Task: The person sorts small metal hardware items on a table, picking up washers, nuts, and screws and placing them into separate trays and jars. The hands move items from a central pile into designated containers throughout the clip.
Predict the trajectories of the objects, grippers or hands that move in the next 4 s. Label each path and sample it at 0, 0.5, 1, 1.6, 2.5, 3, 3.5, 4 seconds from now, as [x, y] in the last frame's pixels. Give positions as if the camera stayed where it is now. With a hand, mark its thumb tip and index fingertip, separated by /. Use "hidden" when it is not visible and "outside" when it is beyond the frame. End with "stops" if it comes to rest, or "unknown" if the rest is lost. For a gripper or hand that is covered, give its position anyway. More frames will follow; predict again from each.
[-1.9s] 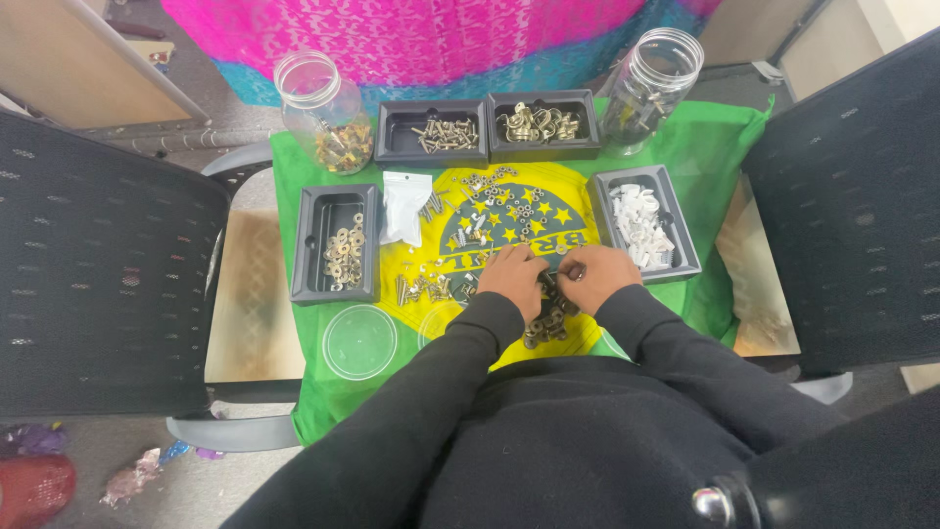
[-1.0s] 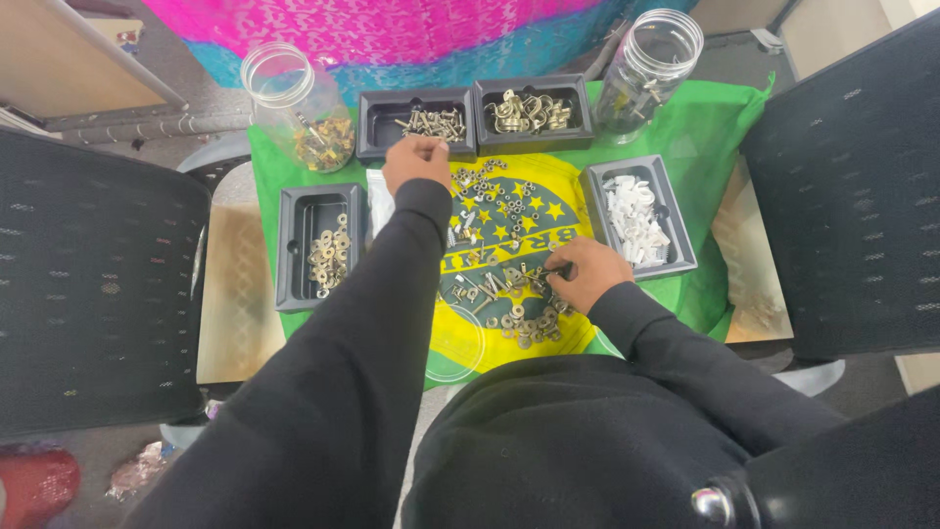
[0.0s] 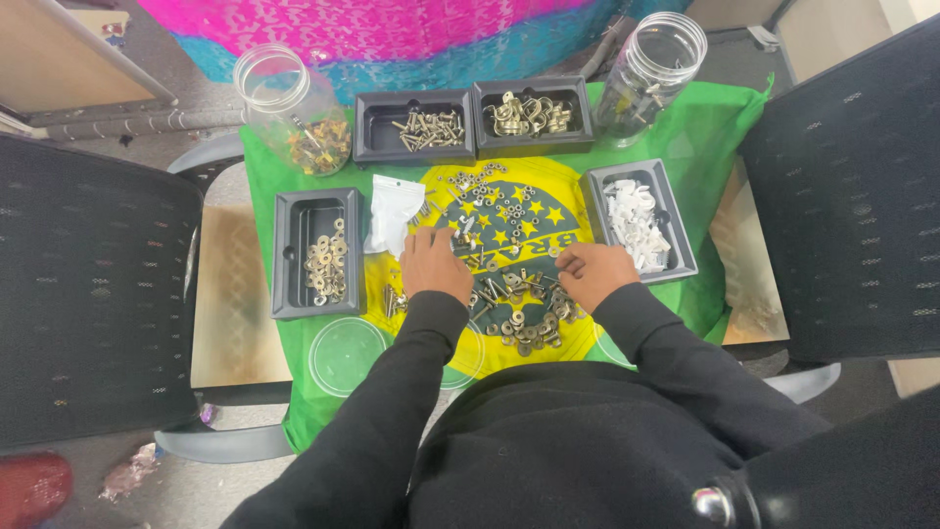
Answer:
small metal washer: hidden hidden [526, 257] [427, 245] hidden hidden hidden hidden
left hand: [453, 257]/[452, 231] [449, 252]/[446, 229] [525, 274]/[522, 250] [433, 244]/[429, 243] [398, 222]/[377, 205] [428, 221]/[422, 203] [425, 227]/[425, 208] [425, 228]/[419, 213]
right hand: [563, 276]/[561, 265] [598, 239]/[598, 226] [546, 264]/[544, 255] [538, 284]/[535, 270] [537, 299]/[533, 280] stops

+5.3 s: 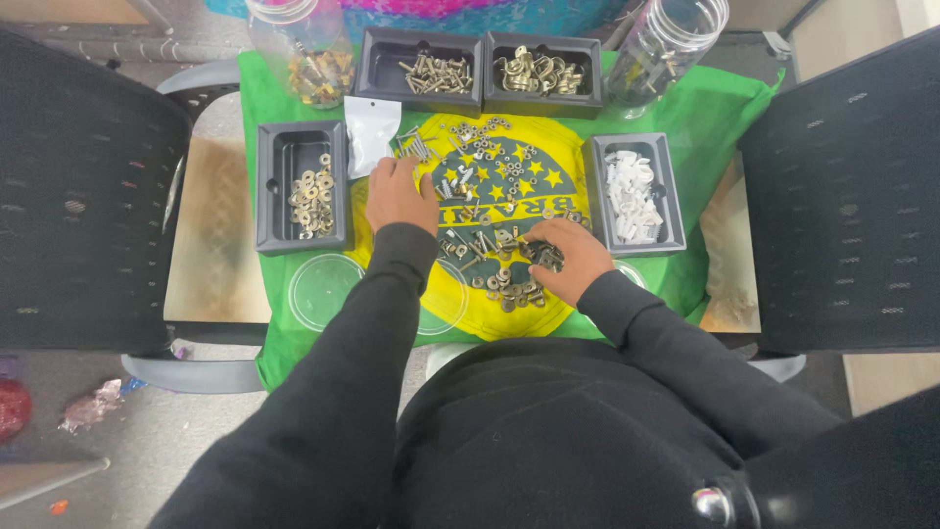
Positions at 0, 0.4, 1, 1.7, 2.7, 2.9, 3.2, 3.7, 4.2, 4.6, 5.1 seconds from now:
silver metal pin: hidden hidden hidden hidden [338, 308] [329, 308] hidden hidden hidden [364, 286] [364, 286]
left hand: [427, 179]/[416, 163] [406, 172]/[405, 170] [404, 160]/[398, 155] [417, 175]/[403, 165] [340, 307]/[340, 287] [332, 311]/[331, 292] [354, 285]/[347, 264] [410, 183]/[408, 184] [392, 244]/[386, 240] [341, 302]/[334, 300] [421, 191]/[412, 186]

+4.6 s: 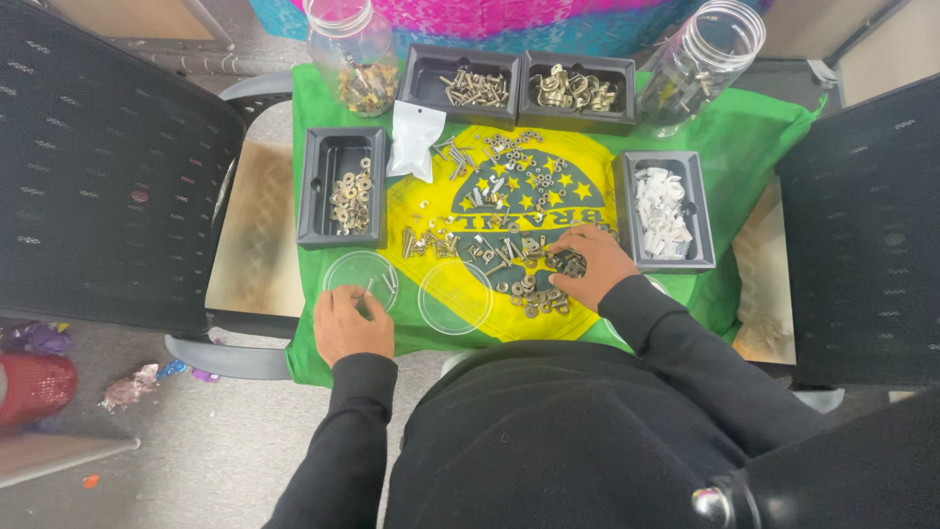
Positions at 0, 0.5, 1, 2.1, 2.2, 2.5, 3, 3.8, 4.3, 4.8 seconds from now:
silver metal pin: [360, 301] hidden hidden hidden hidden hidden [380, 305] stops
small white plastic clip: hidden hidden hidden hidden hidden hidden [481, 250] [663, 223] hidden hidden
left hand: [366, 297]/[360, 295] [449, 197]/[440, 192] [448, 175]/[443, 180] [367, 288]/[358, 287] [367, 287]/[356, 285] [422, 280]/[412, 271] [463, 298]/[446, 272] [482, 290]/[465, 268] [500, 264]/[499, 261] [477, 136]/[471, 134]
right hand: [555, 281]/[554, 253] [555, 283]/[555, 253] [557, 283]/[555, 256] [553, 282]/[554, 255] [551, 273]/[552, 251] [504, 256]/[508, 247] [483, 249]/[495, 246] [670, 220]/[679, 219] [622, 230]/[628, 227] [534, 273]/[536, 261]

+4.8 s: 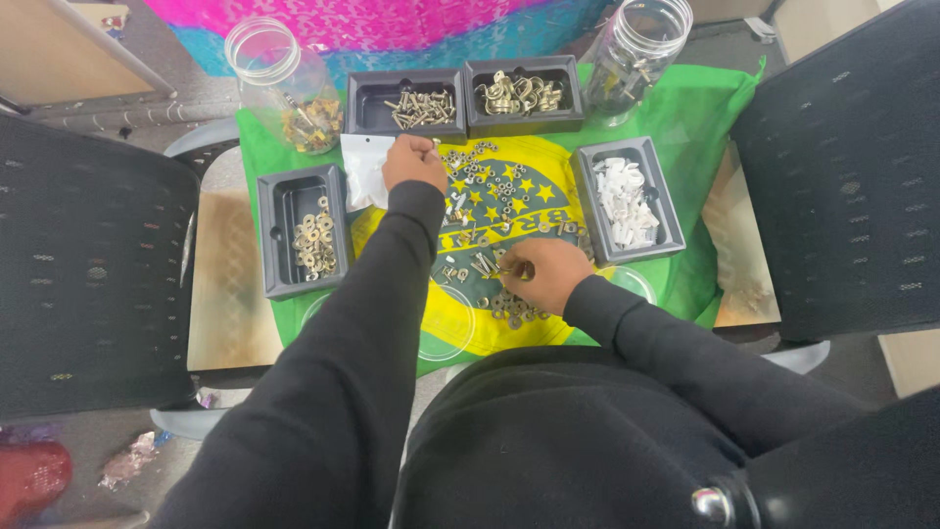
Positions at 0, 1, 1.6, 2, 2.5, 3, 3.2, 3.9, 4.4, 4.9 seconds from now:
silver screw: hidden hidden [489, 258] [453, 167] hidden hidden hidden hidden hidden hidden
silver screw: hidden hidden hidden hidden [507, 247] [489, 230] [439, 129] [425, 122] hidden hidden
left hand: [432, 150]/[426, 149] [449, 226]/[445, 217] [480, 275]/[484, 270] [452, 176]/[449, 173] [458, 154]/[466, 134] [480, 204]/[478, 200] [444, 133]/[436, 132] [429, 129]/[422, 120] [475, 222]/[474, 211] [485, 250]/[489, 230]
right hand: [506, 282]/[506, 269] [498, 276]/[503, 268] [503, 275]/[506, 267] [509, 268]/[515, 261] [510, 258]/[517, 249] [491, 236]/[497, 228] [480, 269]/[485, 251] [487, 266]/[484, 242] [501, 262]/[494, 252] [504, 250]/[504, 240]

